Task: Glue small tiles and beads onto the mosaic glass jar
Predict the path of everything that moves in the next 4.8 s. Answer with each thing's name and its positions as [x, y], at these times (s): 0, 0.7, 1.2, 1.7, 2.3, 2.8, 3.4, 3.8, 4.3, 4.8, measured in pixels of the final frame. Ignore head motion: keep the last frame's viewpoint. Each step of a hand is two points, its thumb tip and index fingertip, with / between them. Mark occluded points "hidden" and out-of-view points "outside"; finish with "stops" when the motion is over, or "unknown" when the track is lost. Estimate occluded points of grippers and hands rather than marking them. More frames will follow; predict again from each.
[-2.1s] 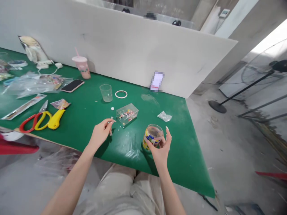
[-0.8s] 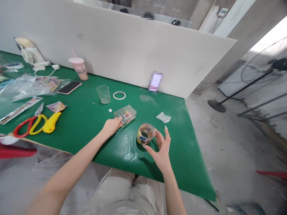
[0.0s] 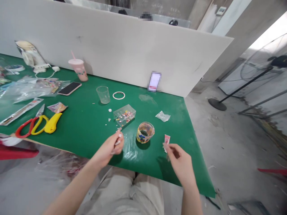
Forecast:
pink glue tube: [166, 142] [166, 142] [166, 142] [182, 139] [174, 146] [183, 164] [186, 174] [195, 176] [167, 149] [168, 146]
small white tile: [120, 136] [137, 143] [134, 153] [137, 151] [149, 151] [152, 155] [152, 157] [150, 159] [145, 161] [126, 152]
left hand: [120, 128]/[118, 141] [140, 143]/[140, 154] [135, 142]/[133, 163] [139, 143]/[134, 162] [149, 141]/[147, 161] [154, 147]/[150, 163] [153, 147]/[148, 164] [148, 146]/[147, 170] [145, 147]/[142, 176] [124, 147]/[122, 164]
right hand: [164, 145]/[163, 148] [147, 160]/[145, 145] [161, 143]/[170, 152] [178, 138]/[166, 141] [159, 141]/[160, 151] [158, 154]/[160, 158] [157, 156]/[154, 164] [163, 155]/[161, 160] [159, 145]/[163, 141] [141, 146]/[161, 128]

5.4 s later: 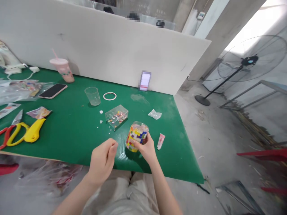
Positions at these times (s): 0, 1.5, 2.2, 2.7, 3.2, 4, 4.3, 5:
colorful mosaic glass jar: [137, 137] [137, 149] [139, 154] [135, 163] [134, 164] [135, 162] [135, 151] [136, 135]
left hand: [119, 143]/[114, 157] [135, 129]/[126, 139] [128, 126]/[121, 143] [134, 137]/[139, 134] [136, 138]/[137, 143] [135, 139]/[137, 144] [118, 126]/[126, 127] [112, 124]/[112, 123]
right hand: [130, 139]/[138, 130] [131, 150]/[136, 138] [135, 155]/[136, 142] [138, 163]/[133, 146] [137, 164]/[132, 148] [136, 161]/[132, 148] [134, 152]/[134, 141] [130, 144]/[142, 128]

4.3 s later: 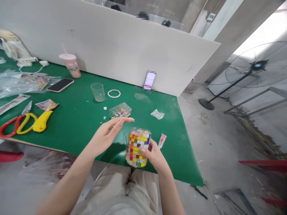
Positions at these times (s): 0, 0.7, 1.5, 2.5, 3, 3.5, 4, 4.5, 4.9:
colorful mosaic glass jar: [138, 148] [138, 133] stops
pink glue tube: [162, 141] [162, 141] [162, 141] [162, 141] [162, 141] [162, 141] [162, 141] [162, 141] [172, 149]
small red tile: hidden hidden [125, 145] [137, 156] [136, 162] [138, 162] [127, 158] [126, 158] [137, 156]
left hand: [123, 121]/[131, 124] [115, 120]/[115, 119] [127, 141]/[120, 151] [147, 160]/[138, 167] [146, 167]/[138, 171] [143, 164]/[140, 167] [131, 157]/[128, 164] [126, 158]/[126, 161] [136, 154]/[135, 161]
right hand: [137, 148]/[136, 138] [132, 141]/[144, 126] [137, 151]/[134, 145] [137, 169]/[136, 161] [142, 170]/[137, 166] [141, 165]/[134, 161] [148, 157]/[146, 155] [157, 140]/[158, 139] [167, 143]/[160, 150]

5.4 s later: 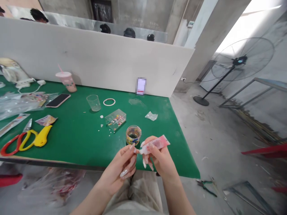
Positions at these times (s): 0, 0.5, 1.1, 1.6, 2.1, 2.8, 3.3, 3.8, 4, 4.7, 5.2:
pink glue tube: [156, 145] [159, 147] [164, 156] [169, 156] [167, 152] [164, 155] [165, 162] [166, 173] [174, 172] [162, 156] [160, 154]
small red tile: [137, 150] [139, 153] [141, 156] [140, 157] [140, 160] [141, 161] [140, 161] [139, 161] [137, 162] [137, 164] hidden
left hand: [136, 147]/[135, 157] [141, 147]/[135, 160] [142, 150]/[136, 162] [142, 150]/[140, 163] [141, 155]/[140, 167] [142, 153]/[139, 168] [140, 153]/[137, 168] [139, 152]/[135, 168] [137, 153]/[136, 169] [137, 154]/[136, 169] [143, 158]/[138, 171]
right hand: [148, 143]/[144, 146] [147, 144]/[147, 150] [147, 151]/[146, 153] [153, 152]/[149, 151] [153, 148]/[153, 155] [151, 152]/[151, 160] [148, 158]/[147, 160] [146, 163]/[141, 163] [153, 161]/[150, 160] [153, 150]/[146, 160] [146, 151]/[143, 142]

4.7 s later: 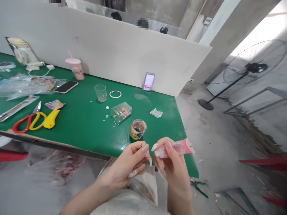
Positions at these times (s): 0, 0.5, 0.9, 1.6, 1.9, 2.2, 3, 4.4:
pink glue tube: [175, 149] [171, 147] [171, 145] [185, 154] [182, 151] [179, 149] [162, 161] [165, 169]
small red tile: [148, 153] hidden hidden hidden hidden [139, 153] hidden hidden
left hand: [149, 143]/[144, 158] [155, 148]/[146, 160] [160, 151]/[146, 163] [155, 157]/[148, 162] [148, 138]/[151, 152] [143, 137]/[149, 140] [148, 133]/[156, 137] [145, 135]/[157, 136]
right hand: [164, 142]/[156, 151] [157, 142]/[152, 134] [154, 141]/[151, 137] [167, 146]/[164, 143] [170, 142]/[166, 140] [169, 141]/[165, 141] [152, 152]/[149, 147] [154, 157]/[154, 150]

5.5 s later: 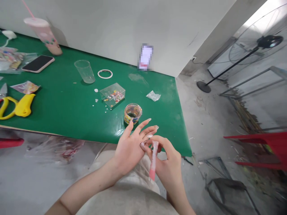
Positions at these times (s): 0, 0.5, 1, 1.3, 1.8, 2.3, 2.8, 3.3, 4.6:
pink glue tube: [154, 160] [154, 160] [160, 157] [161, 152] [161, 152] [162, 148] [188, 138] [180, 128] [182, 143]
small red tile: hidden hidden [148, 141] [149, 138] [151, 135] [149, 132] [153, 130] [156, 139] [154, 146]
left hand: [134, 121]/[149, 120] [135, 120]/[150, 121] [145, 129]/[153, 132] [149, 129]/[151, 140] [152, 129]/[147, 141] [151, 130]/[149, 136] [156, 124]/[154, 136] [159, 131]/[156, 146] [157, 137]/[156, 153]
right hand: [146, 146]/[147, 141] [146, 145]/[147, 141] [152, 142]/[154, 138] [153, 139]/[155, 134] [154, 138]/[154, 134] [153, 136]/[152, 131] [181, 130]/[162, 127] [174, 125]/[168, 133] [161, 133]/[161, 143]

